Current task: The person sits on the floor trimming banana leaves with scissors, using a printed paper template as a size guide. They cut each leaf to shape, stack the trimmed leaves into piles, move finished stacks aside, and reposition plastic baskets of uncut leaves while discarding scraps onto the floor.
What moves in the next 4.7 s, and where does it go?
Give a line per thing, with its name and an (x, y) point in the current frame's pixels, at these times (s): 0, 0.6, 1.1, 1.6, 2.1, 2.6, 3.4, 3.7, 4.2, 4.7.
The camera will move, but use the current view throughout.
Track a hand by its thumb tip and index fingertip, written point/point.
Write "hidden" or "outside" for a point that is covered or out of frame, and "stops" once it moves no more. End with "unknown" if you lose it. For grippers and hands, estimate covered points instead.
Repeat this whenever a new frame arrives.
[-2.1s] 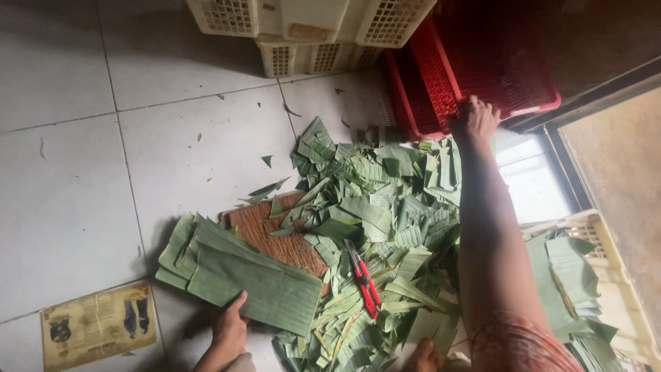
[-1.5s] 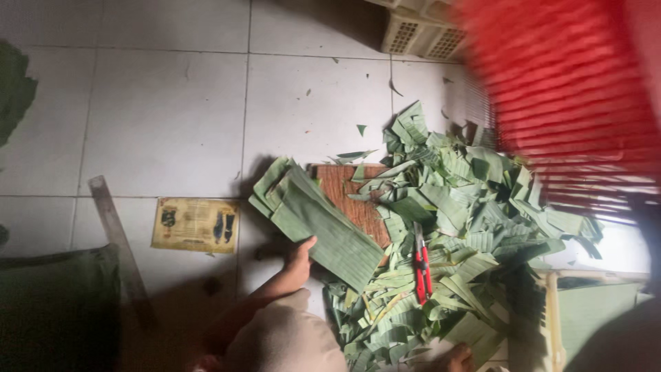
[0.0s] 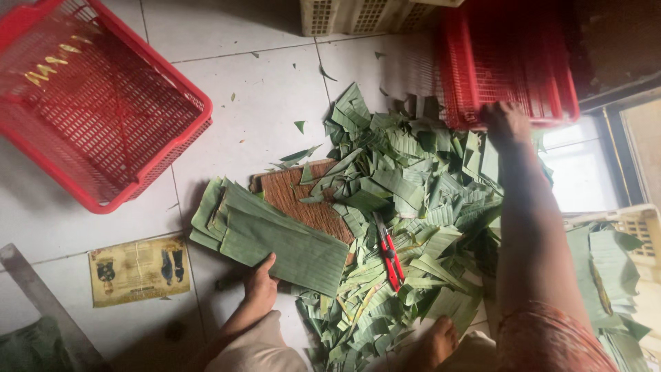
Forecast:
small red plastic basket: (501, 67) (434, 88) (331, 82) (341, 132) stops
faded red plastic basket: (553, 72) (529, 107) (503, 145) stops
stack of banana leaf strips: (271, 238) (263, 241) (258, 238) (252, 249) (232, 277) (250, 276) stops
red utility knife: (389, 254) (389, 254) (389, 254) (389, 254) (389, 254) (389, 254) (386, 244) (419, 252) (330, 227) (331, 222)
left hand: (273, 254)/(267, 245) (262, 257)/(265, 255) (254, 253)/(253, 252) (253, 266)/(252, 259) (244, 284)/(244, 276) (287, 303)/(286, 300) (289, 269)/(299, 239) (308, 271)/(299, 238) (309, 269)/(301, 234) (312, 269)/(303, 233)
right hand: (489, 117)/(486, 106) (419, 187)/(385, 179) (281, 150)/(271, 153) (330, 211)/(344, 198) (307, 287)/(307, 278) (322, 262)/(321, 254) (377, 285)/(387, 283) (391, 284)/(401, 279) (319, 265)/(328, 261) (323, 261)/(332, 256)

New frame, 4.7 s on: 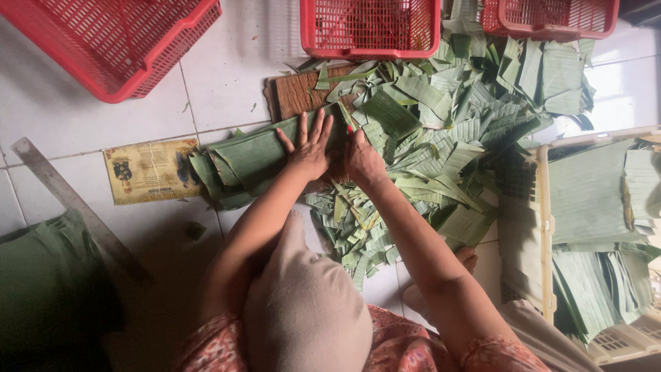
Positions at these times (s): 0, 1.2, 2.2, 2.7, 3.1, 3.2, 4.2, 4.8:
red utility knife: (350, 130) (354, 127) (362, 150) (357, 133) (354, 123) (354, 121) (351, 118) (357, 137)
right hand: (347, 143)/(355, 141) (352, 138)/(363, 135) (365, 160)/(374, 157) (362, 149)/(371, 145) (355, 135)/(365, 132) (355, 133)/(365, 130) (356, 131)/(365, 128) (361, 148)/(371, 145)

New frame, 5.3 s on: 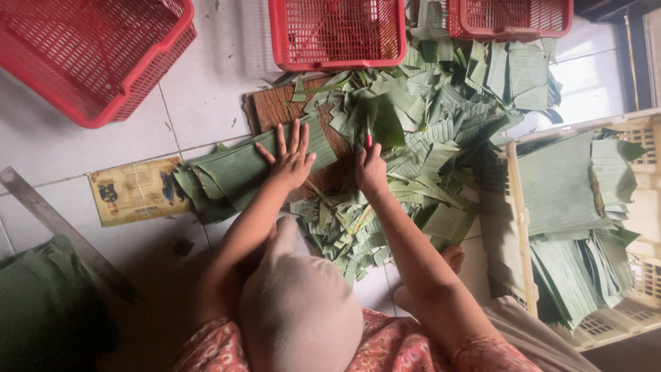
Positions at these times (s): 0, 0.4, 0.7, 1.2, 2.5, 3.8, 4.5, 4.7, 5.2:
stack of banana leaf strips: (257, 167) (256, 166) (260, 171) (260, 171) (299, 146) (275, 149) stops
red utility knife: (369, 142) (398, 129) (416, 130) (420, 130) (323, 143) stops
left hand: (314, 157)/(305, 126) (307, 157)/(302, 119) (315, 139)/(329, 131) (319, 145)/(335, 132) (255, 156)/(251, 159) (295, 161)/(302, 131) (307, 156)/(310, 147) (307, 152)/(309, 126) (309, 152)/(310, 124)
right hand: (353, 153)/(361, 151) (393, 135)/(400, 136) (409, 139)/(418, 139) (412, 139)/(422, 140) (322, 154)/(330, 153) (315, 149)/(325, 148) stops

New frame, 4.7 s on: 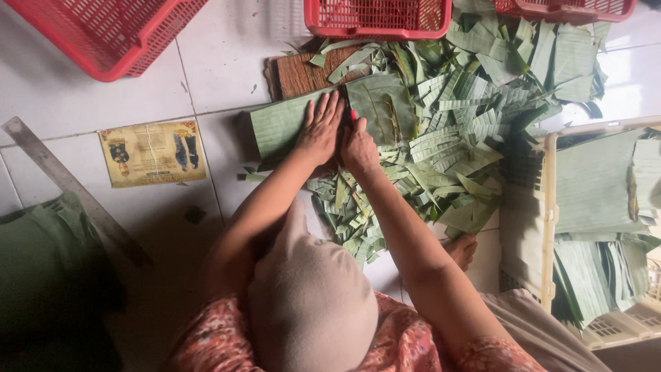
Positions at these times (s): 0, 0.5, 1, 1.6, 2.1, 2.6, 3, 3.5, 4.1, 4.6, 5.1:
red utility knife: (353, 116) (354, 116) (353, 117) (353, 115) (373, 194) (355, 112) (354, 111) (376, 184) (368, 129) (404, 138) (439, 147)
left hand: (335, 129)/(340, 101) (337, 130)/(341, 99) (336, 130)/(341, 99) (331, 131)/(340, 98) (343, 133)/(339, 97) (328, 131)/(337, 95) (329, 131)/(338, 94) (344, 132)/(338, 96) (340, 130)/(338, 93) (328, 129)/(331, 90) (311, 125)/(287, 76)
right hand: (347, 127)/(356, 128) (348, 128)/(358, 128) (349, 129)/(359, 129) (349, 127)/(359, 126) (369, 204)/(379, 200) (351, 123)/(361, 121) (350, 122)/(361, 121) (372, 192)/(380, 190) (374, 136)/(383, 136) (413, 125)/(417, 121) (396, 163)/(405, 152)

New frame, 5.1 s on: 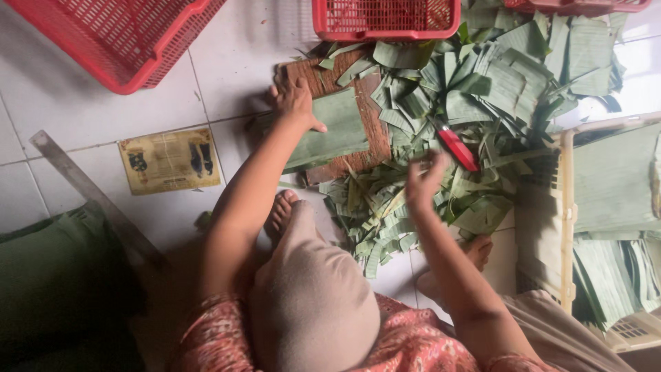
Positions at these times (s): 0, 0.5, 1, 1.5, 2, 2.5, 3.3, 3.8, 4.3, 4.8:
small red plastic basket: (386, 17) (386, 17) (386, 17) (386, 17) (386, 17) (386, 17) (386, 17) (386, 17) (386, 17) outside
stack of banana leaf strips: (314, 130) (316, 130) (319, 118) (327, 114) (324, 122) (329, 128) (326, 123) (325, 125) (324, 119) (319, 109)
metal ruler: (99, 200) (99, 200) (99, 200) (99, 200) (93, 208) (158, 155) (339, 136) (340, 151) stops
left hand: (324, 129)/(300, 83) (319, 130)/(278, 96) (315, 124)/(298, 120) (143, 199)/(116, 207) (143, 248)/(132, 253) (226, 203)/(218, 199) (324, 151)/(327, 134) (317, 151)/(338, 123) (336, 166)/(337, 117) (333, 157)/(332, 105)
right hand: (411, 165)/(419, 154) (289, 167)/(284, 173) (332, 162)/(332, 156) (343, 155)/(341, 152) (339, 160)/(346, 153) (325, 187)/(334, 168) (349, 210)/(343, 217) (352, 220)/(345, 228) (404, 91)/(419, 65) (325, 37)/(313, 16)

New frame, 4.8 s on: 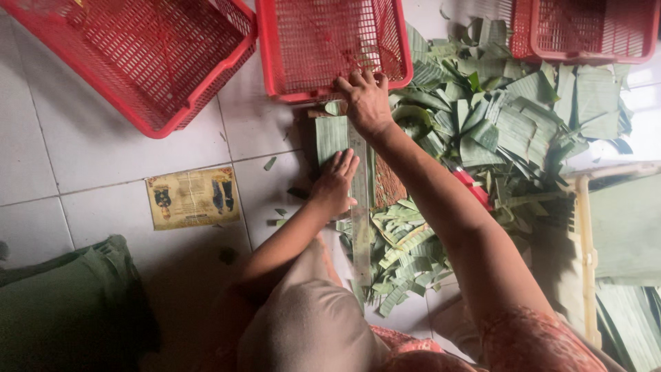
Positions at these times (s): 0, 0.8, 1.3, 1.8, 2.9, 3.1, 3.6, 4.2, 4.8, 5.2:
small red plastic basket: (333, 41) (305, 19) (332, 56) stops
stack of banana leaf strips: (343, 160) (335, 149) (338, 158) (343, 170) (353, 161) (353, 161) (356, 162) (358, 162) (358, 162) (357, 155)
red utility knife: (472, 188) (472, 188) (472, 188) (472, 188) (472, 188) (472, 188) (472, 188) (469, 196) (436, 165) (379, 136)
metal ruler: (359, 202) (349, 179) (355, 190) (362, 202) (381, 197) (380, 195) (382, 195) stops
left hand: (356, 206)/(356, 157) (348, 194)/(346, 147) (350, 205)/(351, 157) (353, 215)/(357, 168) (365, 204)/(367, 155) (366, 205)/(368, 155) (375, 206)/(371, 155) (379, 207)/(372, 151) (378, 206)/(374, 148) (378, 206)/(372, 154)
right hand: (351, 96)/(340, 78) (377, 21)/(358, 13) (376, 196)/(378, 200) (378, 208)/(378, 204) (393, 185)/(394, 182) (393, 213)/(400, 217) (395, 224)/(401, 227) (474, 202)/(483, 199) (435, 180)/(443, 179) (379, 153)/(391, 151)

